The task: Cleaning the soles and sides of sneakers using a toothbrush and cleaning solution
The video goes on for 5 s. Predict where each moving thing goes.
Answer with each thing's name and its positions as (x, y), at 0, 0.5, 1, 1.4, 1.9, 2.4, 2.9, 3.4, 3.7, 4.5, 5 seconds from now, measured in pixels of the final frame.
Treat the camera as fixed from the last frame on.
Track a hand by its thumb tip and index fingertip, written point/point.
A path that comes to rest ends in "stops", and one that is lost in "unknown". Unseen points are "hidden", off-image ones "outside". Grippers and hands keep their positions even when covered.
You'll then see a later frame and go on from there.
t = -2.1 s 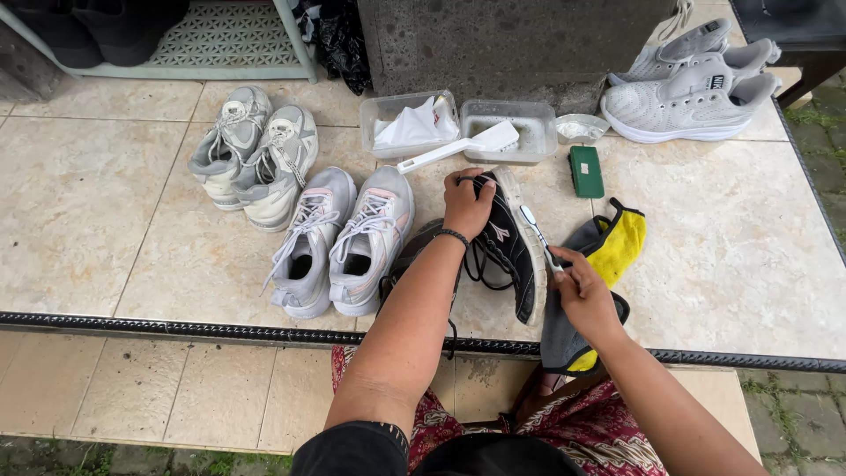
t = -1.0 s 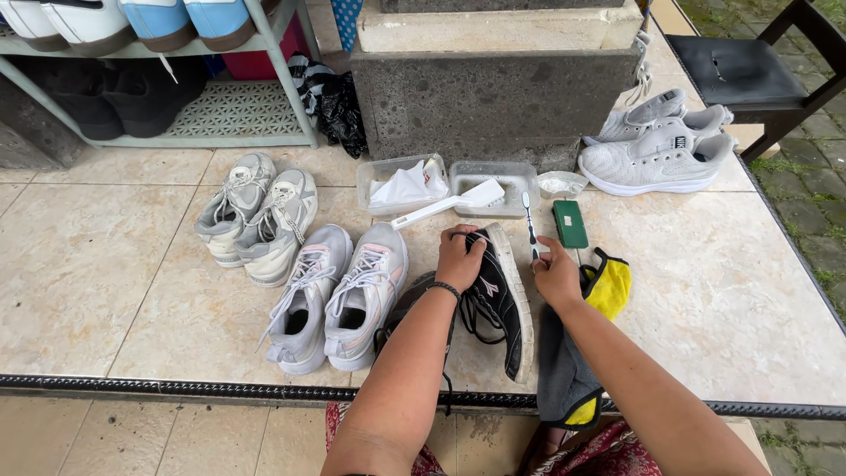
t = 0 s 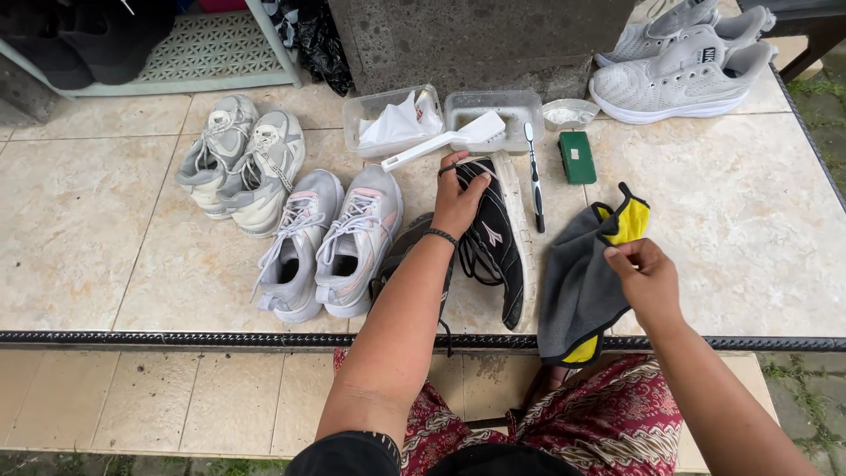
black sneaker with white sole and pink logo: (500, 239) (496, 248) (492, 254) (484, 261) (484, 265) (487, 261) (491, 259) (490, 259) (490, 261) (489, 265) (482, 264)
yellow and gray cloth: (587, 280) (567, 251) (530, 259) (526, 255) (543, 262) (534, 260) stops
left hand: (484, 171)/(466, 152) (480, 190)/(479, 164) (490, 194)/(487, 169) (490, 192)/(485, 173) (491, 191)/(489, 178) (484, 186)/(478, 173) (484, 186)/(476, 173) (487, 185)/(480, 176) (481, 178)/(477, 174) (491, 177)/(487, 179) (484, 172)/(483, 176)
right hand: (611, 251)/(617, 255) (624, 178)/(624, 183) (507, 151)/(513, 161) (522, 157)/(520, 168) (543, 170)/(536, 194) (529, 191)/(526, 192) (533, 197)/(524, 202) (536, 182)/(526, 192) (527, 181)/(527, 187) (538, 155)/(526, 177) (524, 180)/(526, 180)

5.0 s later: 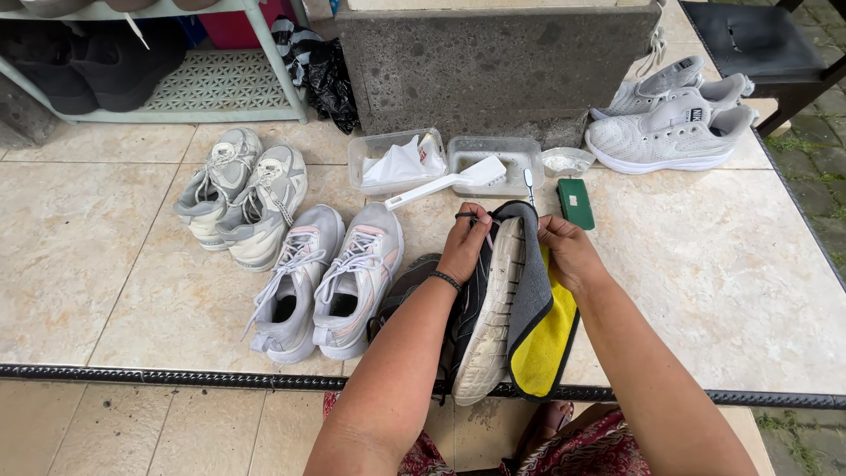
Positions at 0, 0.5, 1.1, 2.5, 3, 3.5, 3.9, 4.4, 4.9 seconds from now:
yellow and gray cloth: (541, 307) (540, 299) (536, 296) (539, 294) (538, 290) (540, 278) (540, 301) (541, 301) (544, 287)
right hand: (526, 225)/(528, 225) (520, 217)/(519, 214) (526, 221)/(524, 222) (515, 230)/(508, 228) (519, 227)/(520, 208) (542, 211)/(547, 218) (517, 223)/(520, 223) (509, 228)/(516, 229) (533, 228)/(544, 226)

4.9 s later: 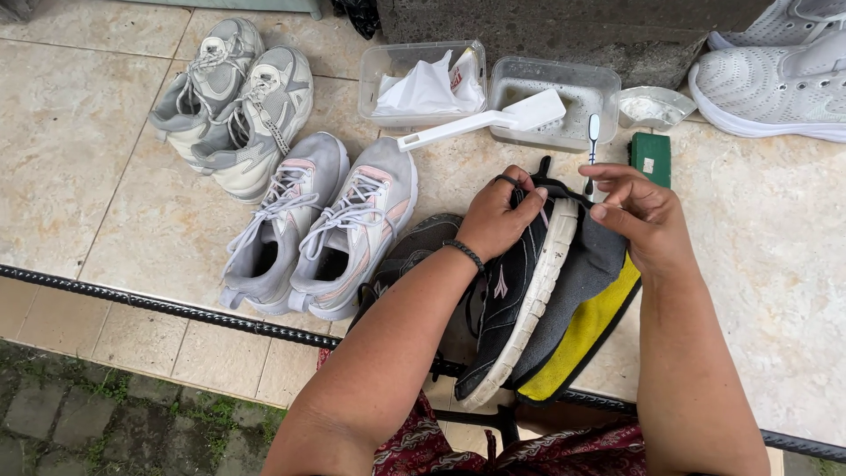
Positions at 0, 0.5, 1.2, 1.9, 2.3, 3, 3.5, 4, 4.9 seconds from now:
black sneaker with white sole and pink logo: (518, 297) (520, 295) (519, 295) (521, 297) (525, 298) (522, 296) (527, 287) (529, 285) (536, 292)
left hand: (543, 191)/(530, 196) (540, 188)/(528, 192) (542, 188)/(528, 187) (546, 188)/(530, 186) (548, 190)/(531, 188) (541, 186)/(526, 185) (529, 174)/(515, 177) (531, 174)/(514, 177) (539, 182)/(528, 183)
right hand: (592, 212)/(608, 213) (597, 198)/(602, 184) (583, 213)/(580, 202) (558, 207)/(569, 187) (567, 214)/(587, 188) (579, 214)/(601, 189) (568, 208)/(583, 187) (545, 215)/(553, 206) (576, 183)/(584, 174)

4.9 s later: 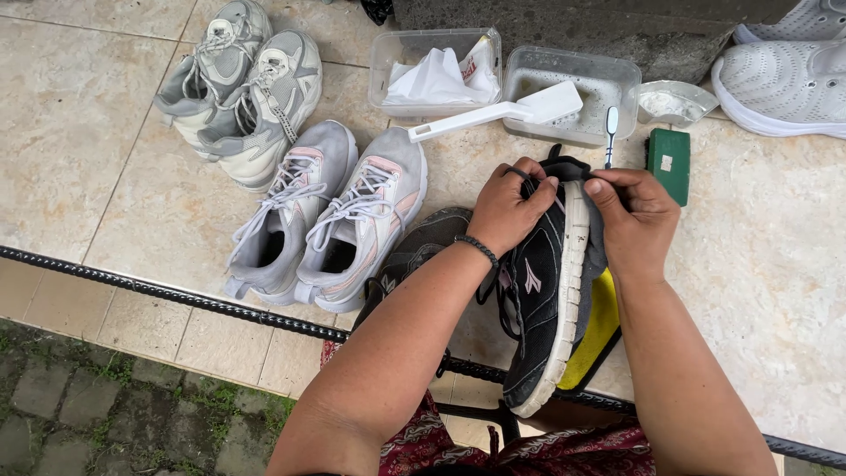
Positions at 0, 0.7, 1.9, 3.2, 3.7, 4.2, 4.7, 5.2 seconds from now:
yellow and gray cloth: (596, 283) (602, 289) (602, 287) (608, 284) (607, 288) (608, 286) (619, 247) (603, 280)
left hand: (553, 178)/(541, 179) (546, 183)/(537, 188) (550, 180)/(532, 171) (550, 187)/(531, 169) (563, 201)/(549, 176) (561, 203)/(548, 178) (542, 187)/(533, 167) (538, 177)/(518, 161)
right hand: (591, 180)/(601, 171) (577, 235)/(578, 237) (565, 198)/(577, 190) (565, 227)/(573, 213) (584, 185)/(578, 176) (594, 181)/(591, 179) (705, 167)/(708, 185) (549, 228)/(562, 215)

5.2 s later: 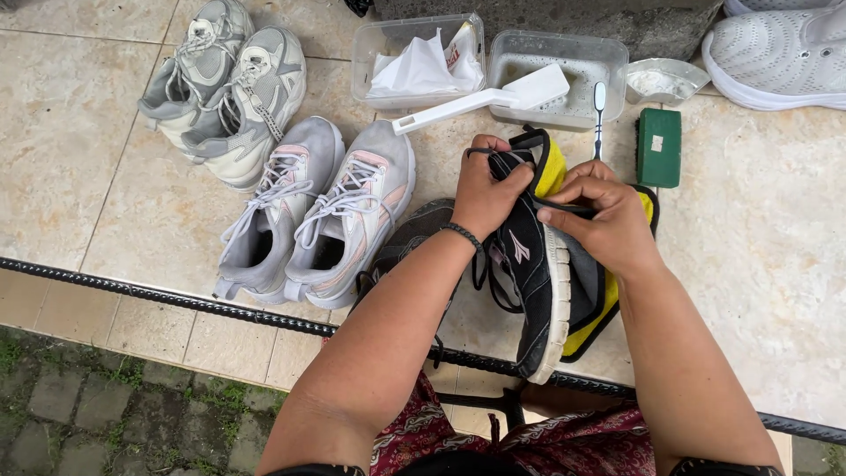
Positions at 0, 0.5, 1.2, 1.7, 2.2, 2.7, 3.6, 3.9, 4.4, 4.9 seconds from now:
black sneaker with white sole and pink logo: (534, 262) (535, 260) (511, 262) (509, 257) (536, 248) (541, 249) stops
white and dark blue toothbrush: (598, 143) (598, 143) (598, 143) (598, 143) (587, 146) (675, 101) (624, 118) (614, 118) (608, 120) (607, 118)
left hand: (527, 162)/(506, 148) (528, 162)/(507, 148) (492, 160)/(488, 149) (479, 150)/(477, 141) (521, 156)/(495, 146) (527, 156)/(501, 147) stops
right hand: (539, 214)/(551, 200) (552, 195)/(570, 187) (597, 178)/(601, 151) (569, 208)/(561, 195) (576, 191)/(605, 172) (661, 135)/(682, 133) (636, 145)/(635, 127) (626, 149)/(626, 125) stops

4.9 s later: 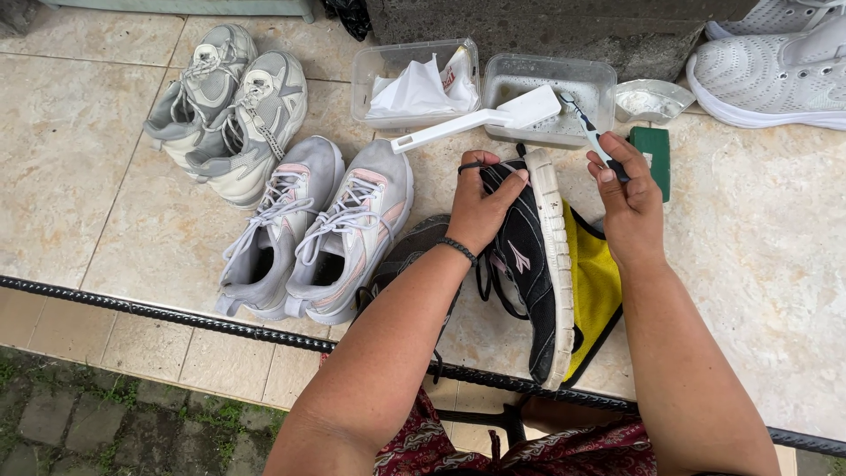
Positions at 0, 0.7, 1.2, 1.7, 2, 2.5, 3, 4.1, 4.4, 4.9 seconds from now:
black sneaker with white sole and pink logo: (538, 266) (537, 267) (537, 265) (536, 264) (536, 264) (538, 260) (537, 261) (539, 264) (537, 262) (535, 247)
white and dark blue toothbrush: (592, 135) (597, 141) (612, 141) (613, 137) (602, 153) (605, 149) (601, 154) (615, 141) (622, 138) (644, 141)
left hand: (524, 173)/(498, 164) (538, 184)/(500, 165) (528, 178)/(496, 164) (530, 179)/(495, 165) (528, 177)/(491, 163) (527, 172)/(496, 161) (528, 170)/(493, 159) (530, 174)/(493, 161) (526, 174)/(496, 163) (518, 169)/(482, 153)
right hand: (609, 168)/(607, 141) (602, 170)/(603, 167) (620, 177)/(621, 170) (619, 177)/(623, 171) (610, 186)/(612, 180) (604, 184)/(617, 181) (603, 187)/(608, 184) (617, 180)/(626, 180) (629, 167)/(624, 156) (678, 155)/(698, 147)

